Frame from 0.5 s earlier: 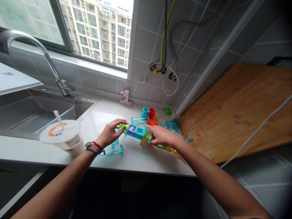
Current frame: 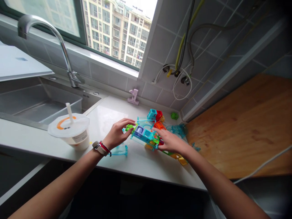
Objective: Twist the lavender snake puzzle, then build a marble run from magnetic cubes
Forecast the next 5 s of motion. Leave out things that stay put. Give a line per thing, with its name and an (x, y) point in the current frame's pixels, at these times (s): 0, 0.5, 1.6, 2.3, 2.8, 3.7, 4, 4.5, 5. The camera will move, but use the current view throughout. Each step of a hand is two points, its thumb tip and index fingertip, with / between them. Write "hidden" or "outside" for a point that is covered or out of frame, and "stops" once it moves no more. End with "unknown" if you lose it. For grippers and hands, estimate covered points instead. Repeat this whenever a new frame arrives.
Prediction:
left hand: (134, 128)/(137, 126) (132, 131)/(135, 129) (128, 128)/(131, 124) (128, 128)/(130, 125) (129, 128)/(130, 127) (133, 135)/(144, 133) (136, 135)/(144, 132) (131, 141)/(134, 123) (129, 145)/(132, 142)

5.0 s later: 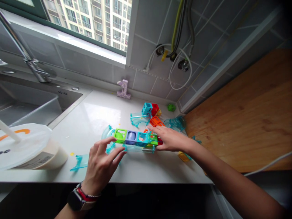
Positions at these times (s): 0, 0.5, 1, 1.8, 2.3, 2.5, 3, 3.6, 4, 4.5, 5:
left hand: (121, 152)/(124, 147) (122, 153)/(123, 148) (123, 149)/(127, 144) (130, 145)/(127, 141) (131, 144)/(127, 140) (133, 144)/(127, 139) (131, 144)/(128, 137) (129, 145)/(125, 134) (125, 145)/(122, 132) (124, 144)/(123, 132) (123, 143)/(123, 132)

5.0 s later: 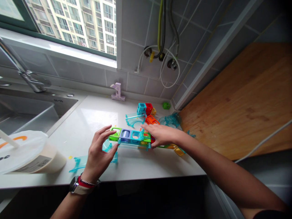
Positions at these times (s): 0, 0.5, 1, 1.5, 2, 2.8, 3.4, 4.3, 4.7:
multicolored magnetic cube assembly with clear track: (146, 138) (145, 138) (145, 138) (145, 138) (146, 138) (147, 137) (150, 138) (155, 132) (156, 131)
left hand: (117, 143)/(116, 133) (118, 143)/(119, 137) (120, 144)/(123, 130) (117, 143)/(131, 131) (122, 143)/(134, 133) (126, 144)/(134, 133) (128, 149)/(134, 139) (133, 144)/(140, 131) (136, 144)/(140, 132)
right hand: (151, 148)/(141, 127) (151, 149)/(140, 125) (151, 148)/(140, 126) (152, 147)/(140, 126) (153, 150)/(139, 123) (176, 155)/(175, 148) (167, 142)/(162, 141) (165, 134)/(162, 131) (165, 135)/(163, 130)

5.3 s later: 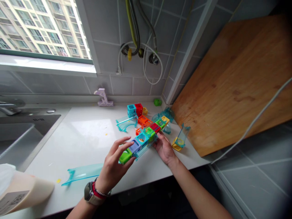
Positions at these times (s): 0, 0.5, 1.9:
multicolored magnetic cube assembly with clear track: (149, 133) (151, 134) (159, 137)
left hand: (132, 156)/(134, 144) (142, 163)/(143, 155) (158, 168)/(162, 161)
right hand: (159, 134)/(156, 129) (162, 133)/(156, 130) (165, 142)/(161, 140)

